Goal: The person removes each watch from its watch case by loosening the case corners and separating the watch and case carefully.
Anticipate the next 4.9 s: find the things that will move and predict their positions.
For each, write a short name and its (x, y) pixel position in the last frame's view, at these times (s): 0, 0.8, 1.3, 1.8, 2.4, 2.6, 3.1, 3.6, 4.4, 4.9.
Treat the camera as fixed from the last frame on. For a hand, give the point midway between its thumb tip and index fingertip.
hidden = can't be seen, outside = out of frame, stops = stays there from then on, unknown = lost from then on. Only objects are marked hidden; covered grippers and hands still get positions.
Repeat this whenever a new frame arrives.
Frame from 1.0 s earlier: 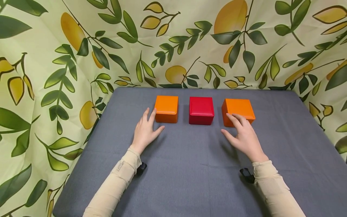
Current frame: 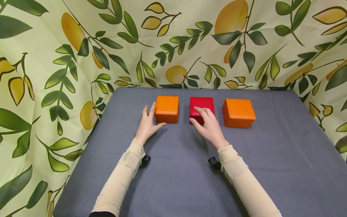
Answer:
right hand: (195, 115) (176, 110) (170, 110) (168, 113) (168, 112) (168, 112) (171, 110) (172, 110) (172, 108) (172, 107)

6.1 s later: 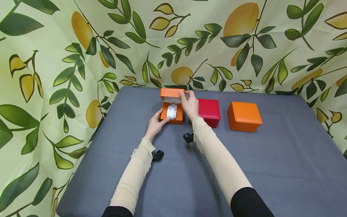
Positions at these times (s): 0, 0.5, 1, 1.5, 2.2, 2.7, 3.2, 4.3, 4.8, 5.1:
left hand: (167, 113) (167, 113) (167, 111) (170, 108) (171, 111) (170, 111) (169, 111) (168, 109) stops
right hand: (183, 92) (184, 92) (180, 101) (179, 109) (178, 111) (177, 111) (177, 111) (175, 110) (178, 107) (179, 107)

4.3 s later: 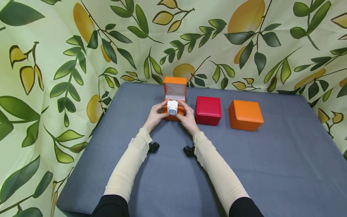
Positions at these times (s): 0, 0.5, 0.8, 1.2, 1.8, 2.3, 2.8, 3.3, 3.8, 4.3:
white wristwatch: (172, 112) (174, 109) (175, 110) (177, 112) (178, 117) (179, 119) (181, 120) stops
white watch cushion: (172, 107) (174, 103) (175, 104) (177, 109) (178, 119) (179, 121) (179, 123) stops
left hand: (170, 107) (171, 103) (172, 105) (175, 109) (176, 116) (176, 118) (178, 120) stops
right hand: (177, 107) (180, 104) (181, 105) (184, 108) (184, 116) (186, 119) (182, 120) stops

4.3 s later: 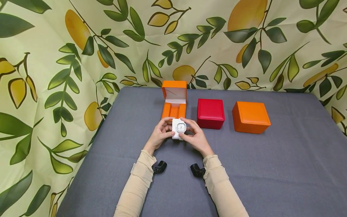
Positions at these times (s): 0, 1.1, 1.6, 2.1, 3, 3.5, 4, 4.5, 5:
white wristwatch: (182, 127) (182, 127) (181, 127) (183, 127) (189, 123) (188, 123) (186, 127) (186, 128) (188, 131)
white watch cushion: (177, 129) (176, 129) (175, 129) (176, 129) (172, 125) stops
left hand: (176, 127) (176, 126) (175, 126) (176, 126) (169, 124) stops
right hand: (181, 127) (182, 127) (182, 127) (183, 127) (190, 123) (188, 123) (188, 124) (186, 127) (189, 130)

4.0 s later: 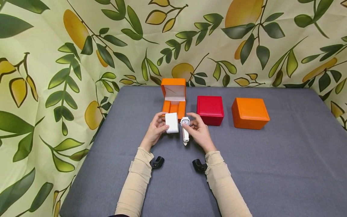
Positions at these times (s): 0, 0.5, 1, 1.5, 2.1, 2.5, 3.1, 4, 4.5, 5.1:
white wristwatch: (185, 124) (185, 126) (188, 128) stops
white watch cushion: (172, 123) (172, 123) (171, 121) (168, 116) (165, 114) (167, 114) (168, 107) (173, 109) stops
left hand: (169, 121) (169, 121) (168, 119) (164, 115) (164, 115) (166, 115) (168, 108) (174, 108) stops

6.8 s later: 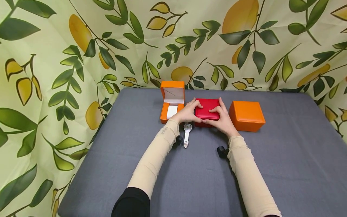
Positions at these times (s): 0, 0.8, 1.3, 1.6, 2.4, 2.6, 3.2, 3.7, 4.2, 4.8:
red watch box: (207, 112) (208, 112) (209, 112) (209, 112) (208, 111) (208, 111) (208, 111) (208, 106) stops
left hand: (205, 115) (204, 115) (204, 110) (202, 109) (201, 112) (202, 111) (202, 111) (201, 109) (202, 108) (205, 112)
right hand: (210, 117) (211, 116) (212, 111) (218, 107) (219, 102) (219, 101) (220, 103) (218, 102) (219, 104) (215, 111)

